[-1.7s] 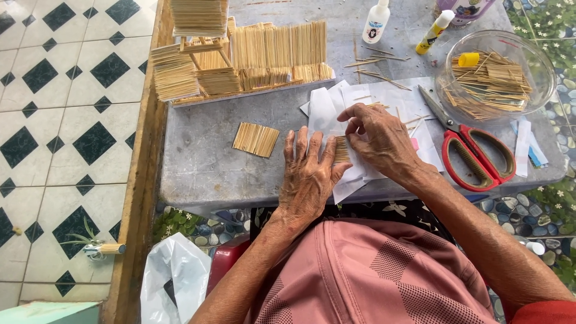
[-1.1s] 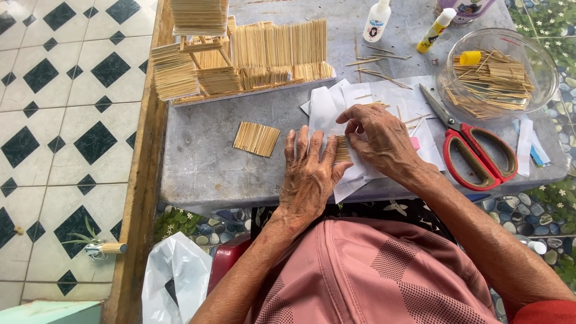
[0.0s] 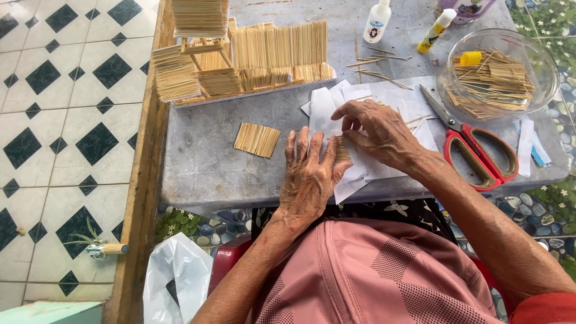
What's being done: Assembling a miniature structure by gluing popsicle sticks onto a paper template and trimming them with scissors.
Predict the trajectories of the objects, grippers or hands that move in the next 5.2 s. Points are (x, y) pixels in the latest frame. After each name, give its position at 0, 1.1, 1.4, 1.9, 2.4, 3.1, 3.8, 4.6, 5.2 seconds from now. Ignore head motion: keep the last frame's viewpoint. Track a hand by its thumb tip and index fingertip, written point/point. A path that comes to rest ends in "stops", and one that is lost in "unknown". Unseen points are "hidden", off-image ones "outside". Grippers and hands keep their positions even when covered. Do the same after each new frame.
short thin wooden stick: hidden hidden hidden hidden (349, 118) (340, 136) stops
right hand: (347, 132)/(336, 118) (402, 111)/(390, 98) (403, 107)/(395, 100) (366, 115)/(372, 111) (349, 112)/(351, 114) (343, 134)/(333, 120) (350, 135)/(349, 132) (352, 137)/(352, 135) (344, 135)/(349, 129)

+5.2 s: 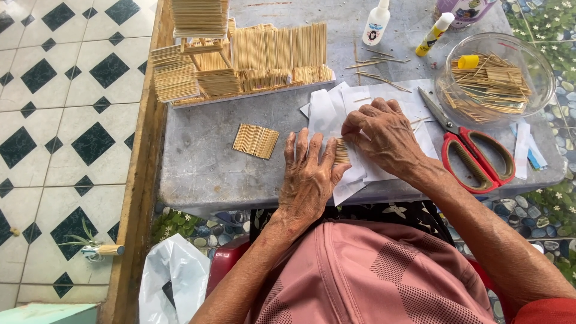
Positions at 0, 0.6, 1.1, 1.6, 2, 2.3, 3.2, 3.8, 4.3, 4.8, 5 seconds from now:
left hand: (351, 164)/(332, 141) (352, 164)/(332, 141) (352, 163)/(333, 141) (352, 163)/(333, 141) (352, 163)/(333, 140) (353, 163)/(333, 140) (351, 163)/(333, 139) (351, 164)/(329, 139) (340, 159)/(329, 144) (332, 146)/(324, 149) (333, 148)/(325, 154)
right hand: (344, 136)/(349, 131) (348, 134)/(348, 130) (364, 145)/(349, 134) (364, 147)/(347, 131) (361, 147)/(345, 129) (359, 147)/(345, 130) (354, 152)/(336, 126) (356, 150)/(339, 126) stops

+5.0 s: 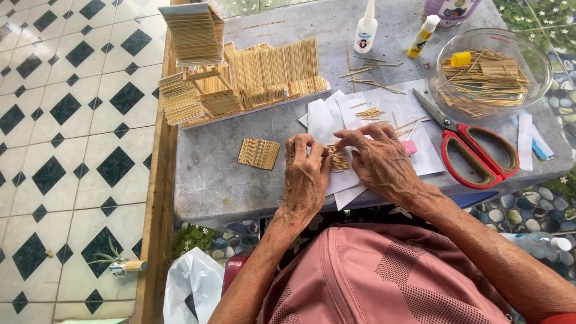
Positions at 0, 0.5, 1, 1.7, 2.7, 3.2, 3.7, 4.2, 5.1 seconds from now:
left hand: (329, 156)/(321, 161) (326, 154)/(322, 160) (324, 152)/(322, 154) (324, 158)/(320, 158) (337, 160)/(333, 154) (342, 161)/(333, 142) (339, 163)/(331, 143) (339, 164)/(334, 146) (338, 166)/(333, 150)

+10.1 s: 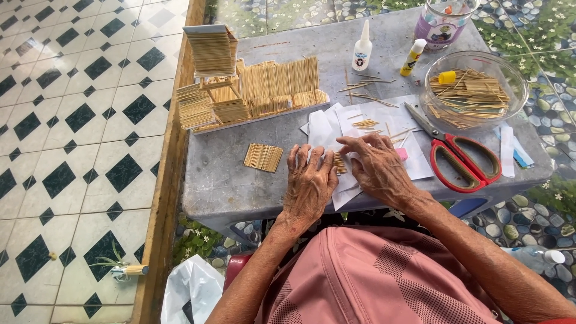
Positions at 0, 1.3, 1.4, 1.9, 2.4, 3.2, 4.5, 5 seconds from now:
left hand: (334, 167)/(330, 155) (323, 170)/(327, 157) (323, 169)/(327, 158) (323, 168)/(326, 157) (332, 167)/(332, 153) stops

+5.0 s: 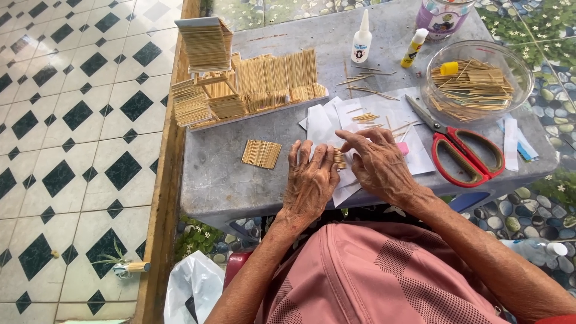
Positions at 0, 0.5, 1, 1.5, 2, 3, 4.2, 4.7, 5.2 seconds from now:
short thin wooden stick: hidden hidden hidden hidden (364, 116) (348, 141) (335, 148) stops
right hand: (357, 157)/(338, 133) (356, 157)/(336, 133) (376, 115)/(376, 111) (368, 110)/(373, 112) (367, 114)/(374, 112) (353, 139)/(357, 136) (341, 145)/(341, 144) (344, 145)/(346, 142) (341, 144)/(339, 145)

